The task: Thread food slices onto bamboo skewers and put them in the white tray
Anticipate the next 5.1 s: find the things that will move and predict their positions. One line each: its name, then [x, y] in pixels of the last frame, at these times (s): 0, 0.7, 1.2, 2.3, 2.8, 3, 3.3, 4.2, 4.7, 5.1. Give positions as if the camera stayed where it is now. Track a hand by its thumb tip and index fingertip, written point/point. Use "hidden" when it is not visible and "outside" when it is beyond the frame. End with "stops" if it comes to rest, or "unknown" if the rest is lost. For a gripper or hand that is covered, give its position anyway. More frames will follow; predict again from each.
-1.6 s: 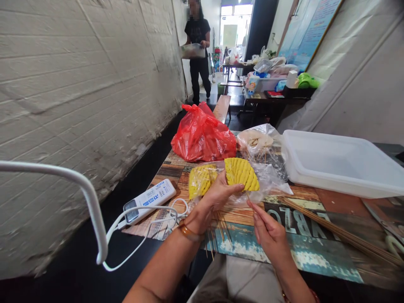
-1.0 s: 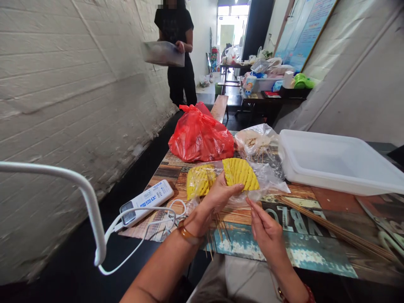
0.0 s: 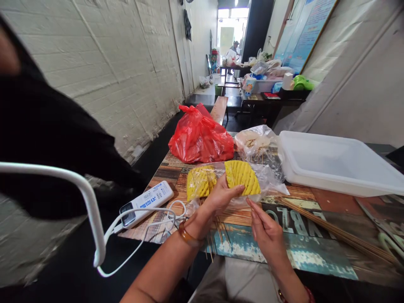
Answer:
left hand: [248, 187]/[244, 174] [250, 189]/[247, 177] [244, 182]/[244, 175] [248, 185]/[245, 176] [246, 184]/[244, 175] [245, 183]/[243, 175] [248, 185]/[246, 176] [248, 184]/[248, 180] [248, 184]/[249, 181] [249, 186]/[251, 183]

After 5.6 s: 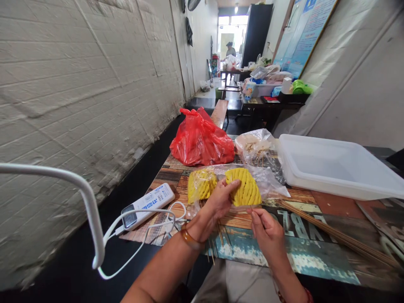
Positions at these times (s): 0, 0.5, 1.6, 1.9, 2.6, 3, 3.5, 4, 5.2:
bamboo skewer: [252, 211] [248, 211] [248, 210] [248, 208] [247, 208] stops
left hand: [243, 182]/[244, 180] [241, 182]/[241, 176] [241, 182]/[242, 177] [241, 182]/[242, 176] [242, 183]/[243, 175] [235, 177]/[237, 176] [235, 177]/[236, 176] [235, 178]/[238, 174] [238, 180]/[238, 176]
right hand: [253, 214]/[247, 214] [251, 216]/[244, 214] [250, 213]/[246, 213] [249, 212]/[244, 212] [248, 209]/[244, 214] [247, 211]/[243, 215] [246, 213]/[241, 215] [246, 211]/[242, 212] [245, 209]/[240, 211]

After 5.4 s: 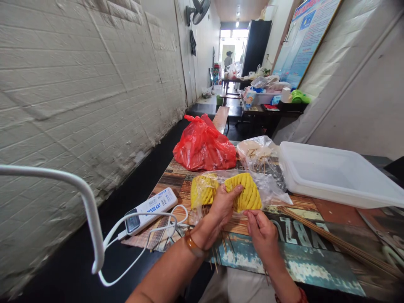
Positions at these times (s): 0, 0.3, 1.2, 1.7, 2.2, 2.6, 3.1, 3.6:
left hand: [244, 186]/[243, 182] [239, 183]/[241, 182] [237, 181]/[238, 180] [238, 182]/[238, 181] [239, 183]/[239, 181] [235, 181]/[233, 176] stops

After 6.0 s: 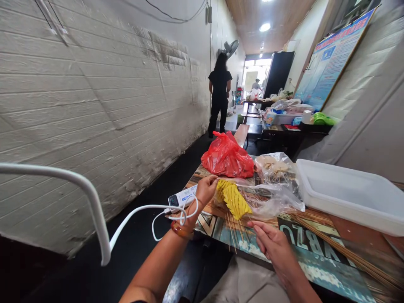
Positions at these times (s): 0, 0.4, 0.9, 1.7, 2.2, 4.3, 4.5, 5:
yellow scored food slice: [235, 200] [225, 193] [226, 190] hidden hidden hidden hidden hidden
bamboo skewer: [249, 222] [232, 209] [230, 218] hidden hidden hidden hidden hidden
clear plastic bag of skewered yellow slices: [224, 191] [233, 193] [232, 193] [230, 193] [231, 194] [247, 207] [244, 206] [242, 207]
left hand: [218, 180]/[221, 180] [217, 180]/[220, 181] [219, 186]/[221, 183] [223, 211]/[220, 212] [224, 210]/[222, 213] [251, 236]/[256, 236] [249, 238]/[254, 237] [243, 243]/[254, 237]
right hand: [252, 222]/[246, 222] [232, 210]/[228, 210] [229, 211]/[225, 208] [233, 213]/[230, 214] [224, 213]/[226, 215] [222, 264]/[217, 263] [261, 232]/[256, 227] [244, 224]/[248, 210]

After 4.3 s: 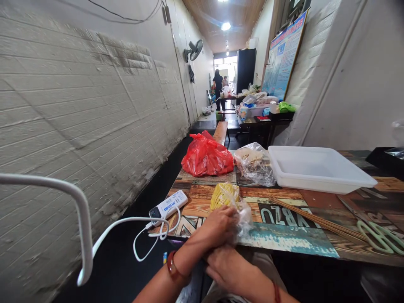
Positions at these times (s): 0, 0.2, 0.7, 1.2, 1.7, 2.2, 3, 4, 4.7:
clear plastic bag of skewered yellow slices: [229, 203] [226, 203] [223, 204] [223, 201] [222, 192] [223, 171] [265, 160] [265, 167] [265, 167]
left hand: [234, 230]/[238, 229] [233, 232]/[238, 230] [228, 239]/[238, 230] [223, 215]/[214, 201] [229, 199]/[214, 188] [229, 178]/[226, 167] [272, 178]/[277, 165] [211, 174]/[209, 171] [197, 174]/[195, 170]
right hand: [210, 266]/[206, 267] [241, 225]/[237, 221] [226, 220]/[229, 206] unknown

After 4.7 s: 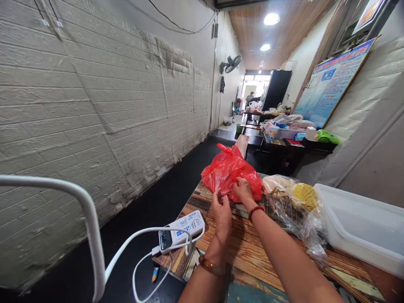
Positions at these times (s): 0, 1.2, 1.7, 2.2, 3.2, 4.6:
red plastic bag of food slices: [230, 175] [241, 207] [244, 209] [264, 226] [253, 222] [245, 214]
left hand: [225, 196]/[222, 189] [235, 208]/[232, 215] [221, 216]/[223, 222] [256, 242]/[260, 225] [268, 255]/[277, 247] [247, 239]/[250, 235]
right hand: [237, 184]/[234, 181] [283, 234]/[276, 226] [287, 228]/[278, 224] unknown

